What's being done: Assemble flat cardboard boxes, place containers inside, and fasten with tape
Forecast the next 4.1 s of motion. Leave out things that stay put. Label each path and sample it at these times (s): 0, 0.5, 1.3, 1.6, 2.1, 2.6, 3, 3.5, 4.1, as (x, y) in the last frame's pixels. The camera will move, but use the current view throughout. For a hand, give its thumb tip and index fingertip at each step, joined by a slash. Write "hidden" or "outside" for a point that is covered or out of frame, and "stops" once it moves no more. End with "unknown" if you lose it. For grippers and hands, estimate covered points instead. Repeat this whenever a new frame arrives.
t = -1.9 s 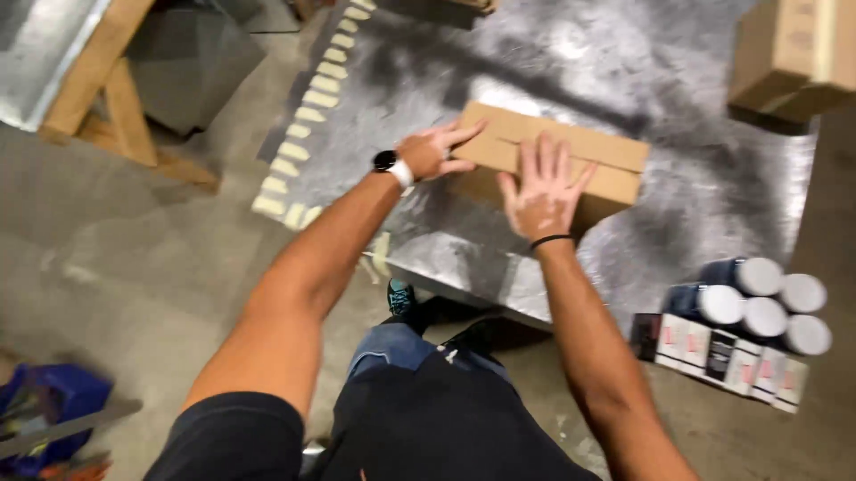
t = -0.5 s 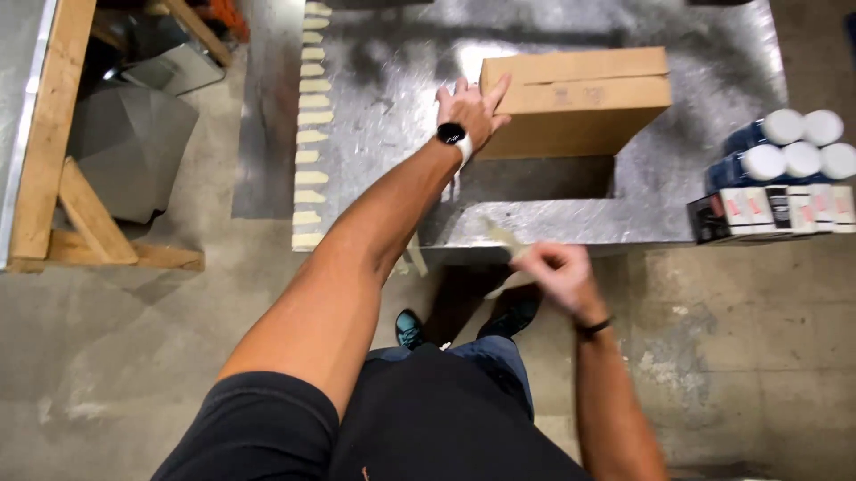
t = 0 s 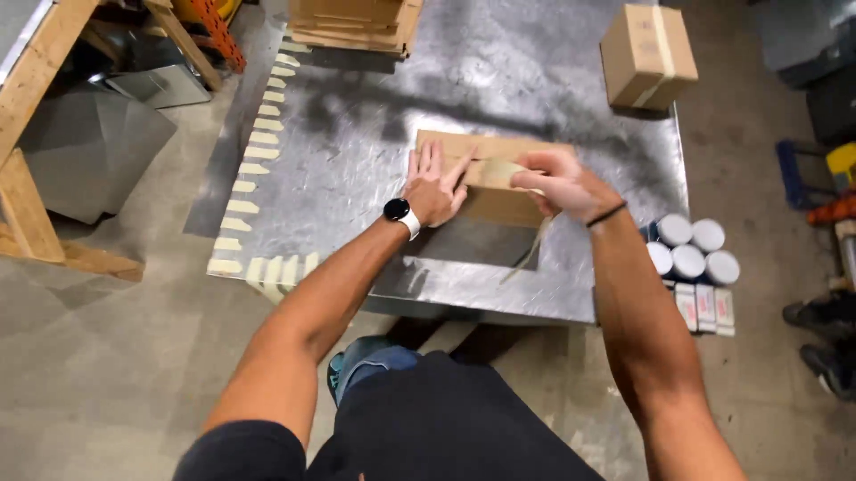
masking tape strip: (532, 203) (513, 181) (511, 162) (503, 156) (487, 152) (483, 157) (482, 154) (484, 154) (491, 156)
left hand: (467, 181)/(478, 146) (475, 175)/(473, 157) (456, 167)/(448, 169) (452, 155)/(435, 159) (429, 146)/(415, 156) (428, 150)/(413, 158) (430, 145)/(417, 154) (428, 148)/(406, 145) (452, 138)/(412, 165)
right hand: (513, 177)/(520, 185) (490, 173)/(496, 176) (551, 155)/(557, 164) (549, 150)/(554, 162) (545, 150)/(552, 163) (542, 153)/(550, 165) (542, 154)/(551, 164) (540, 153)/(548, 163) (544, 152)/(560, 162)

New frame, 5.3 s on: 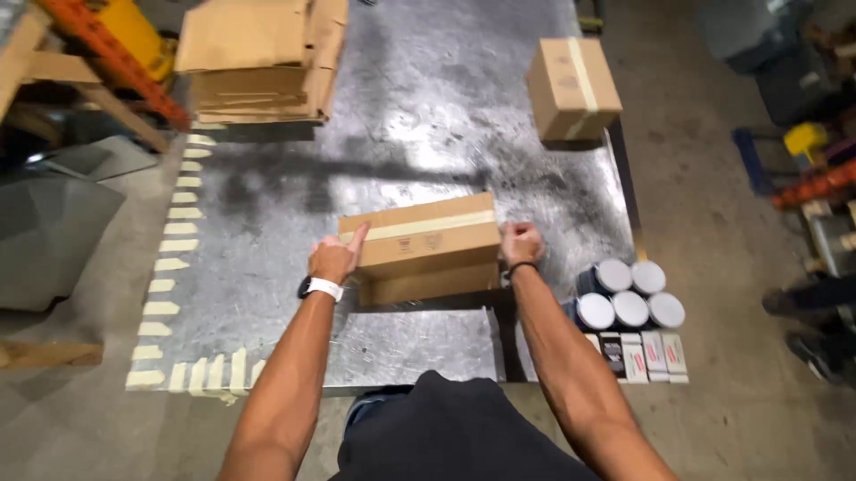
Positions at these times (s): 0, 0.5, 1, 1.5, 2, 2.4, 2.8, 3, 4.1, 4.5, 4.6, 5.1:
long cardboard box: (423, 247) (423, 249) (428, 250) (423, 246) (418, 248) (410, 251) (405, 251) (400, 248) (414, 278) (419, 269) (422, 272) (412, 273)
blue jar with white lid: (605, 278) (605, 278) (605, 278) (605, 278) (605, 278) (605, 278) (605, 278) (617, 271) (437, 266) (432, 281) stops
left hand: (369, 223)/(343, 249) (404, 227)/(345, 231) (377, 223)/(349, 221) (378, 225)/(359, 232) (287, 237)/(311, 225) (334, 258)/(326, 248) (341, 256)/(327, 251) (336, 259)/(326, 255) (360, 284)/(348, 287) (356, 273)/(336, 253) (367, 271)/(340, 253) (383, 294)/(368, 267)
right hand: (499, 223)/(505, 233) (439, 224)/(496, 214) (433, 240)/(449, 216) (488, 219)/(506, 211) (556, 237)/(503, 223) (477, 247)/(487, 247) (517, 250)/(537, 242) (574, 259)/(603, 248) (436, 270)/(444, 243) (455, 282)/(471, 257) (472, 286)/(494, 265) (461, 315)/(458, 299)

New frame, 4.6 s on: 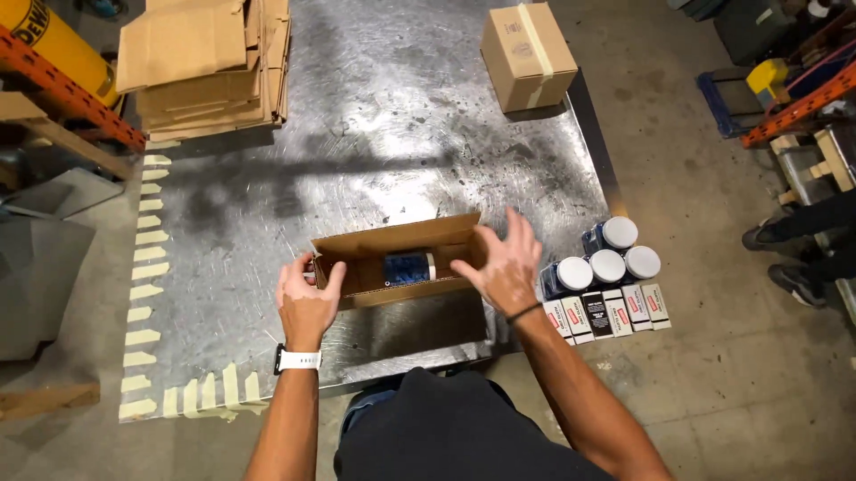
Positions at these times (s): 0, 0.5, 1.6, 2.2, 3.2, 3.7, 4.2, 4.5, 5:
masking tape strip: (250, 388) (250, 388) (250, 388) (294, 373) (239, 445) (358, 295) (385, 263) (405, 260) (410, 259)
left hand: (341, 269)/(312, 255) (362, 289)/(344, 264) (345, 279)/(339, 273) (321, 397)/(310, 396) (255, 457)/(251, 459) (363, 289)/(346, 301) (376, 264)/(362, 276) (387, 259)/(380, 268) (383, 265)/(368, 275)
right hand: (448, 268)/(467, 244) (440, 298)/(436, 283) (376, 303)/(371, 264) (333, 300)/(345, 259) (333, 307)/(349, 266) (438, 233)/(385, 241) (410, 251)/(416, 247) (442, 248)/(448, 245) (453, 246)/(459, 245)

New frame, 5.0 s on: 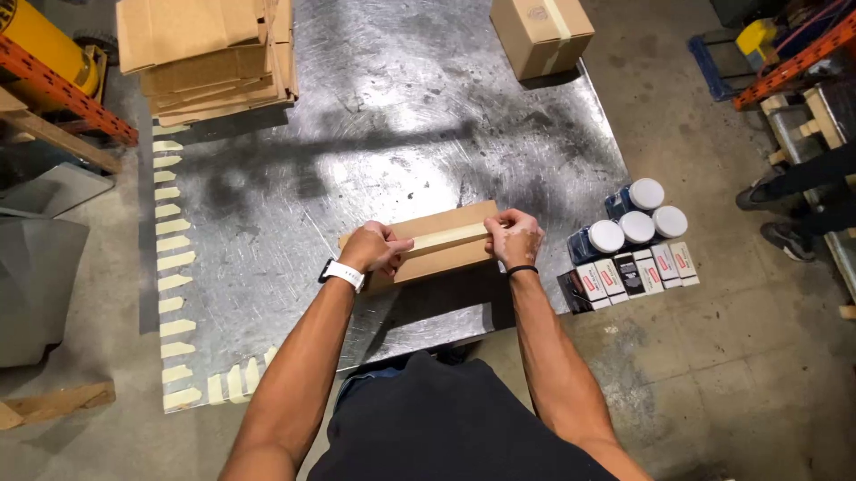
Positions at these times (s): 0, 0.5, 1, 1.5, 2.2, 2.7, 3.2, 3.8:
masking tape strip: (445, 238) (440, 241) (430, 242) (435, 239) (430, 242) (427, 244) (427, 239) (420, 240)
left hand: (417, 245)/(401, 257) (404, 250)/(387, 257) (386, 256)/(342, 239) (389, 257)/(363, 238) (378, 260)/(360, 236) (373, 262)/(354, 235) (364, 245)/(330, 218) (367, 221)/(346, 209)
right hand: (482, 222)/(487, 221) (488, 226)/(509, 231) (483, 228)/(515, 217) (412, 295)/(421, 244) (397, 283)/(429, 235) (489, 262)/(508, 199) (489, 280)/(492, 209) (462, 294)/(467, 243)

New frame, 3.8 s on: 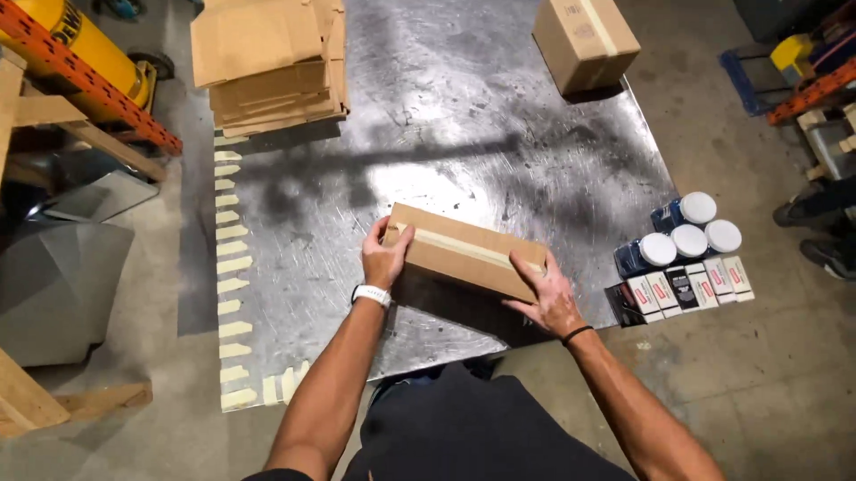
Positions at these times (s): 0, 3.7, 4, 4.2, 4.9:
long cardboard box: (468, 257) (546, 49) stops
small cardboard box: (259, 40) outside outside (401, 92) (530, 227)
masking tape strip: (468, 250) (559, 32) stops
right hand: (504, 304)/(510, 253) (323, 5)/(322, 6) outside (482, 137)/(479, 136) (532, 263)/(526, 263)

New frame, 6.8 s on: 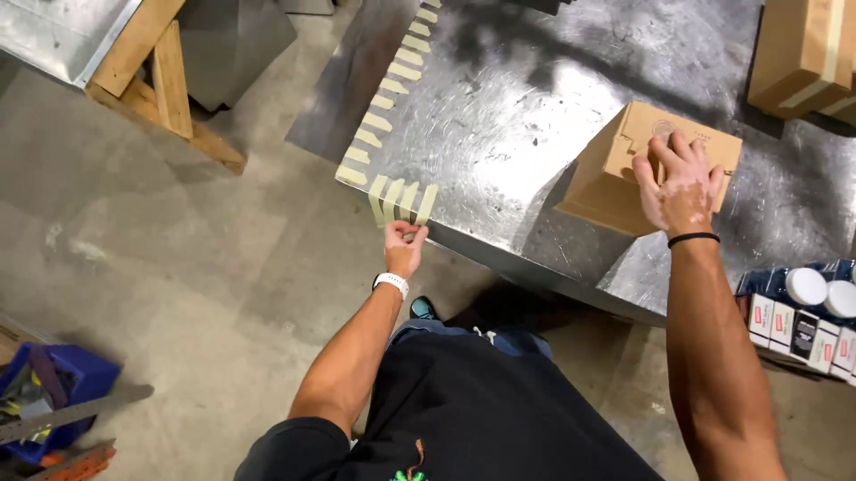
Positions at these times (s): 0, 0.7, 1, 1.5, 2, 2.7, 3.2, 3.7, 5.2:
masking tape strip: (425, 207) (427, 212) (439, 217) (785, 115) (711, 141) (726, 152) (720, 152) (697, 162) (691, 143)
left hand: (424, 228)/(412, 225) (411, 216)/(408, 222) (427, 215)/(418, 225) (736, 125)/(735, 120) (677, 149)/(678, 148) (685, 146)/(657, 157) (687, 145)/(659, 156) (683, 147)/(661, 154) (639, 133)/(615, 144)
right hand: (638, 158)/(648, 153) (636, 161)/(654, 143) (638, 166)/(656, 139) (754, 155)/(723, 126) (701, 145)/(708, 140) (744, 161)/(738, 168) (729, 164)/(725, 172) (697, 190)/(700, 201) (715, 163)/(719, 176)

